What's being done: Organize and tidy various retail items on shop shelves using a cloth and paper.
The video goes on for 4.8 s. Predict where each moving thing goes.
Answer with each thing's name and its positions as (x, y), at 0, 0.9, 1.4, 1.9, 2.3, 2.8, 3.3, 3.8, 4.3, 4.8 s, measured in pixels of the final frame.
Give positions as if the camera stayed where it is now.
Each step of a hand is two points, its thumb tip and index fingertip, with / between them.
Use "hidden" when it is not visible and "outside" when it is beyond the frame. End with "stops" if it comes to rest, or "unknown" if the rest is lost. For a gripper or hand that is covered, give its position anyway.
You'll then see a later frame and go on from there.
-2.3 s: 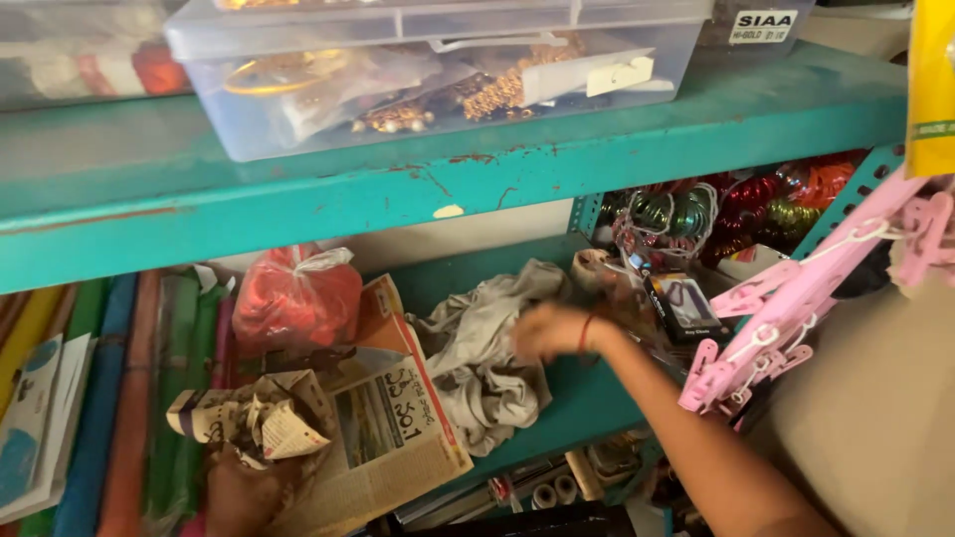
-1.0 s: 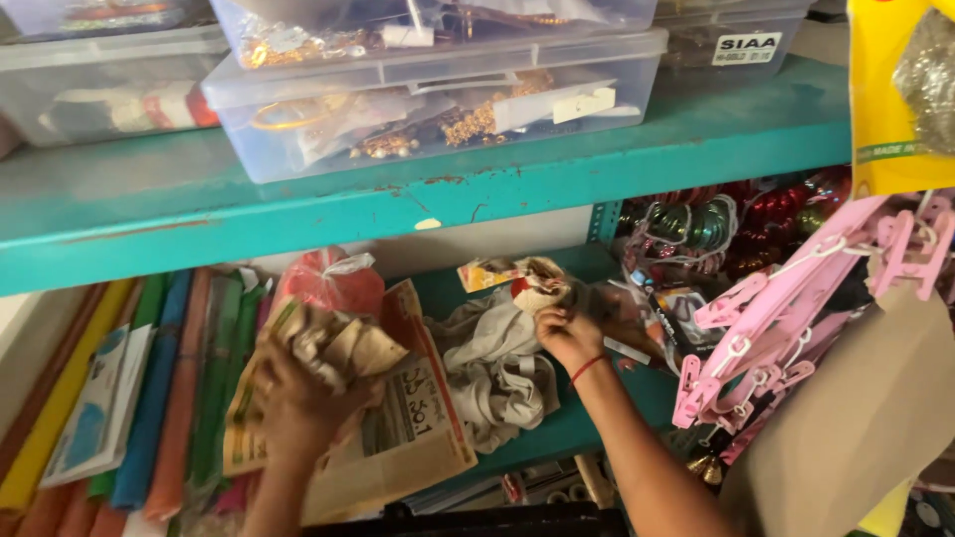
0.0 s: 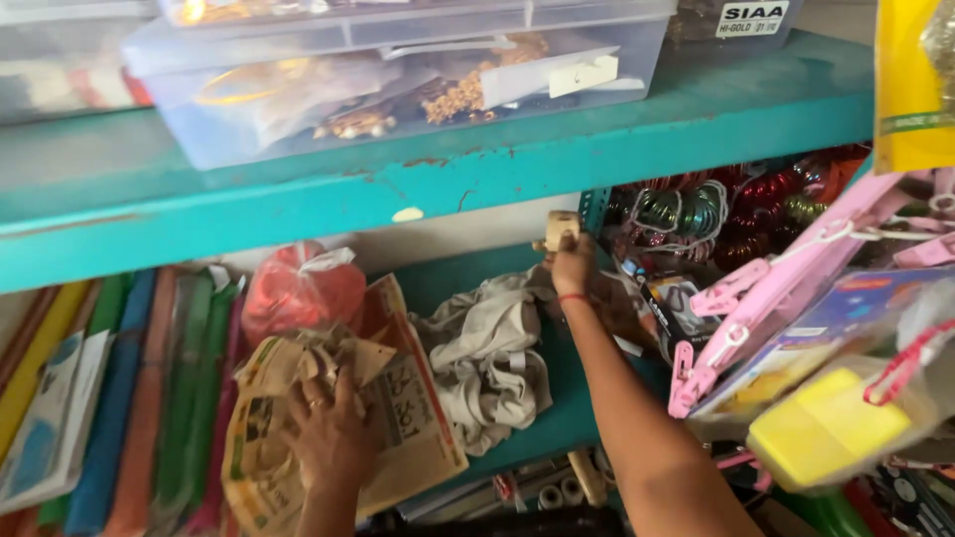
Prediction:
crumpled newspaper sheet: (298, 410) (307, 412) (303, 415) (312, 422) (303, 419) (327, 423) (391, 437) (439, 521) outside hidden
grey cloth: (485, 358) (485, 358) (485, 358) (497, 362) (585, 434) (542, 437) (537, 414) stops
roll of beige tape: (563, 231) (585, 256) stops
clear packet of small goods with black card: (657, 306) (642, 310) (651, 316) (637, 329) stops
left hand: (378, 406)/(343, 364) (382, 402)/(352, 352) (391, 414)/(346, 358) (392, 412)/(353, 355) (381, 410)/(340, 357) (355, 420)/(317, 395) (381, 437)/(399, 418) (426, 517)/(453, 480) outside outside
right hand: (564, 233)/(566, 229) (612, 274)/(634, 243) (586, 312)/(612, 259) (509, 336)/(519, 304) (610, 407)/(600, 368) (551, 381)/(558, 366) (385, 468)/(413, 358) (434, 528)/(441, 441) outside outside

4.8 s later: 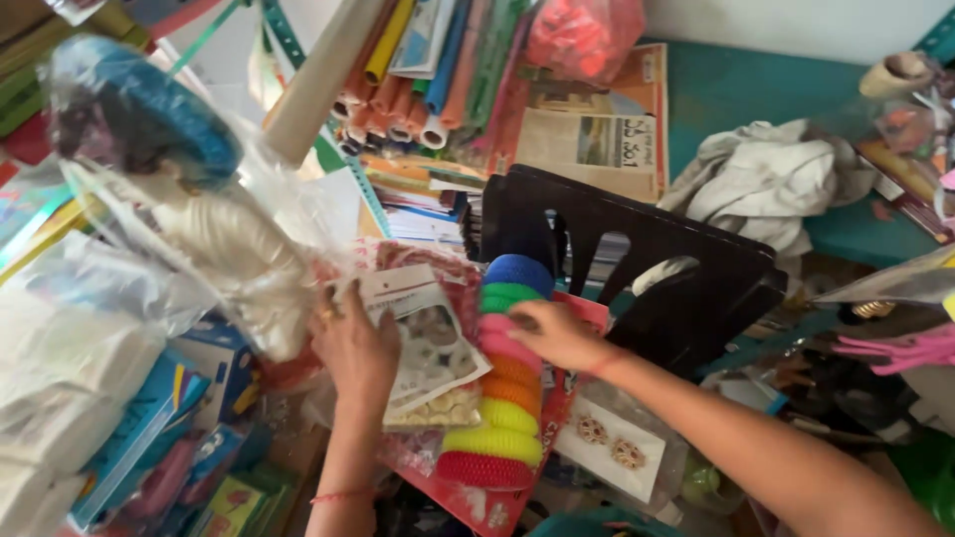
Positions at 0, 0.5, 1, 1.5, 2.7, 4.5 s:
white 'Just For You' accessory packet: (418, 340) (402, 344) (390, 316) (477, 170) (546, 120) (546, 120)
red-patterned bag of pale discs: (425, 365) (425, 365) (425, 365) (399, 354) (421, 290) (358, 59)
left hand: (390, 316)/(354, 281) (376, 354)/(333, 316) (369, 330)/(385, 318) (359, 321)/(362, 308) (408, 317)/(415, 305) (253, 117)/outside
right hand: (508, 337)/(509, 318) (444, 335)/(444, 325) (451, 325)/(440, 280) (534, 182)/(531, 177) (478, 312)/(449, 337) (507, 112)/(448, 118)

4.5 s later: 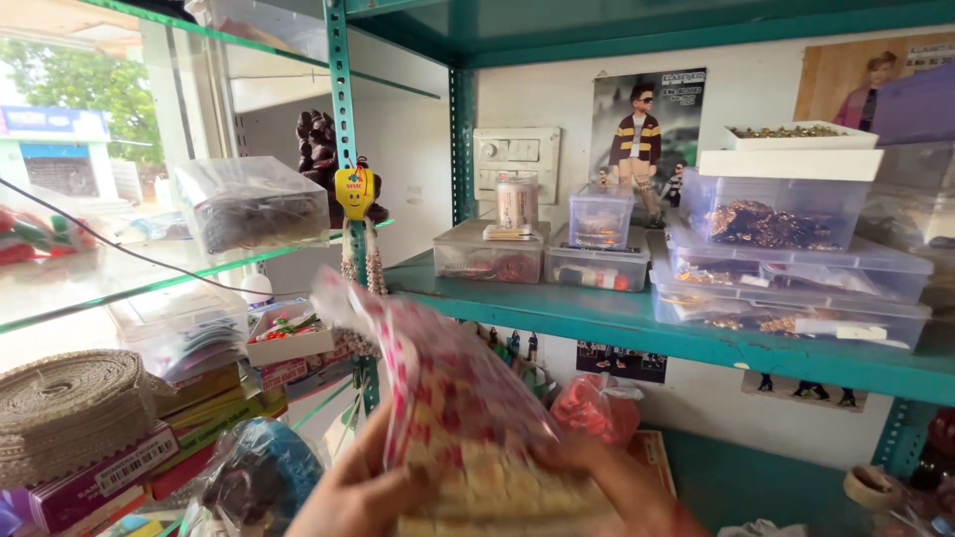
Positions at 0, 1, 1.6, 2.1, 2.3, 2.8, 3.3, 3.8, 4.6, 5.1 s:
red-patterned bag of pale discs: (470, 433) (398, 189) (392, 228) (388, 215) (384, 215) (368, 217) (360, 225) (373, 223) stops
clear box with white and orange item: (597, 265) (597, 265) (597, 265) (597, 265) (597, 265) (597, 265) (597, 265) (589, 259) (584, 243) (579, 236)
small lavender plastic tub: (600, 216) (600, 216) (600, 216) (600, 216) (600, 216) (600, 216) (600, 216) (601, 212) (584, 195) (579, 188)
small stack of flat white packets: (509, 233) (509, 233) (520, 221) (513, 225) (514, 226) (502, 226) (485, 236) (501, 236) stops
left hand: (423, 474)/(429, 383) (398, 231)/(386, 210) (386, 256)/(367, 260) (383, 249)/(354, 255) (378, 250)/(344, 252) (377, 293)/(345, 296) (369, 288)/(330, 274) (471, 263)/(430, 230) (452, 258)/(437, 243) (447, 263)/(436, 247)
right hand: (557, 472)/(516, 468) (408, 280)/(398, 255) (509, 241)/(502, 237) (504, 242)/(501, 243) (500, 245)/(495, 242) (486, 244)/(471, 234) (475, 248)/(491, 231) (578, 244)/(642, 183) (588, 237)/(604, 227) (585, 226)/(593, 216)

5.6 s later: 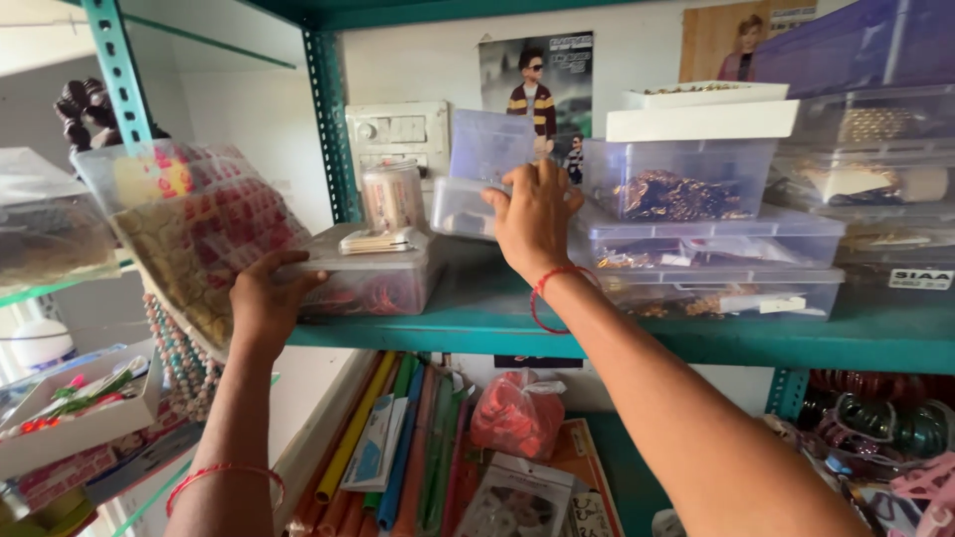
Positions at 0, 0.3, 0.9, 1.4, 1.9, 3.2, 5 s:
clear box with white and orange item: (489, 209) (484, 174) (498, 181) (499, 177) (492, 182) (487, 218) hidden
small lavender plastic tub: (492, 146) (484, 94) (491, 109) (503, 105) (497, 114) (477, 165) hidden
clear box with red items: (363, 274) (378, 275) (464, 265) stops
clear cylindrical jar: (392, 197) (392, 197) (389, 192) hidden hidden (376, 229) (376, 229)
small stack of flat white packets: (380, 240) (380, 240) (380, 240) (470, 233) (359, 229) (365, 276) (349, 263)
left hand: (323, 277)/(303, 259) (330, 277)/(313, 258) (418, 188)/(342, 166) (443, 207)/(438, 195) (347, 242)/(337, 234) (360, 280)/(354, 280) outside
right hand: (486, 195)/(506, 184) (486, 156)/(507, 142) (505, 159)/(524, 145) (509, 157)/(529, 145) (499, 162)/(517, 153) (495, 239)/(489, 213) outside

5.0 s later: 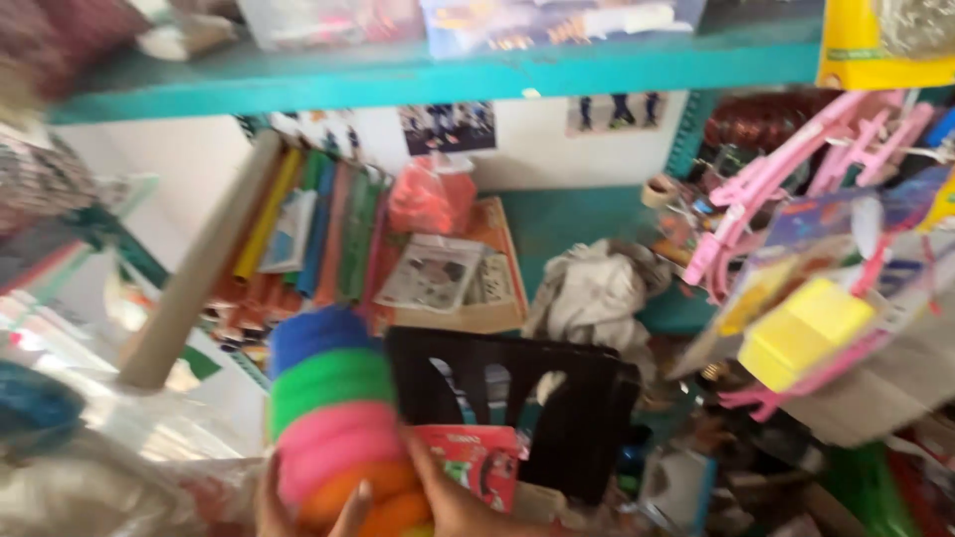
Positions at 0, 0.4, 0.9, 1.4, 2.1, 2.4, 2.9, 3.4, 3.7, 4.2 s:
pack of multicoloured round scrubbers: (343, 433) (371, 293) (384, 231) (390, 240) (396, 229) stops
knotted bag of coral-red items: (433, 194) (433, 194) (445, 186) (450, 193) (474, 188) (484, 184) stops
clear bag of pink and green balls: hidden hidden hidden hidden hidden (336, 497) outside outside outside outside
left hand: (361, 475)/(285, 434) (390, 337)/(323, 270) (392, 250)/(358, 206) (400, 265)/(380, 212) (383, 247)/(372, 231) (335, 358)/(331, 345) outside/(340, 536) outside/(245, 532) (331, 523)/outside outside
right hand: (393, 536)/(396, 434) (390, 308)/(410, 249) (424, 217)/(429, 189) (459, 189)/(442, 173) (484, 220)/(469, 189) (438, 268)/(432, 237) outside/(376, 483) (382, 467)/(391, 465) (370, 475)/(370, 487) (412, 491)/(401, 490)

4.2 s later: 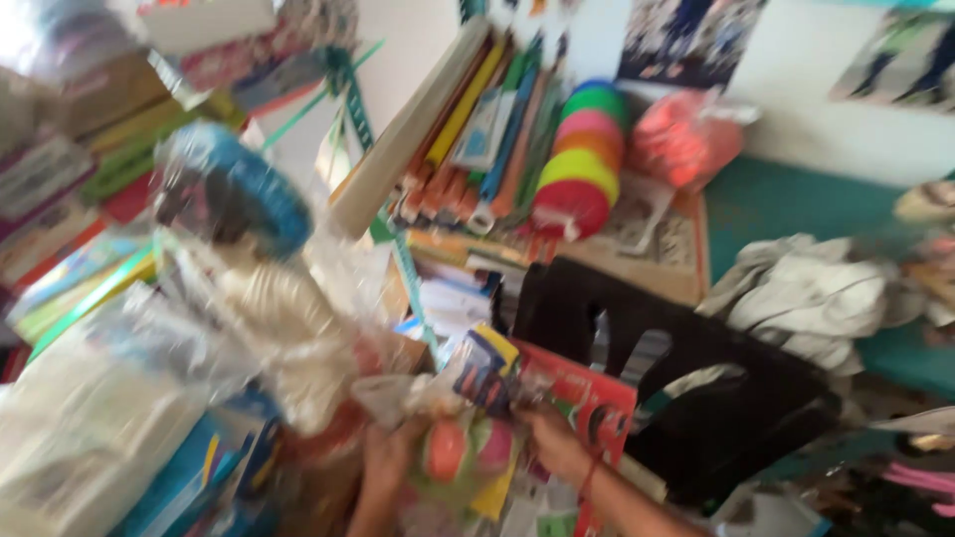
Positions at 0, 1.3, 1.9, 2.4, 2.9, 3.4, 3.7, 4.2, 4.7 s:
clear bag of pink and green balls: (448, 436) (693, 166) (709, 164) stops
clear bag of coloured scouring pads: (489, 403) (855, 210) (711, 194) (636, 220) (618, 210) (591, 195) (577, 277) (611, 303) (579, 350)
left hand: (418, 414)/(422, 406) (658, 195)/(641, 193) (620, 214)/(594, 193) (515, 218)/(521, 213) (485, 214)/(478, 167) (506, 189)/(499, 155) (522, 161)/(516, 179) (568, 268)/(573, 267) (554, 260)/(554, 270)
right hand: (513, 400)/(502, 395) (915, 237)/(917, 220) (745, 236)/(739, 221) (655, 287)/(696, 191) (594, 277)/(591, 236) (653, 189)/(633, 178) (650, 160)/(646, 141) (686, 177)/(724, 140) (620, 272)/(583, 292)

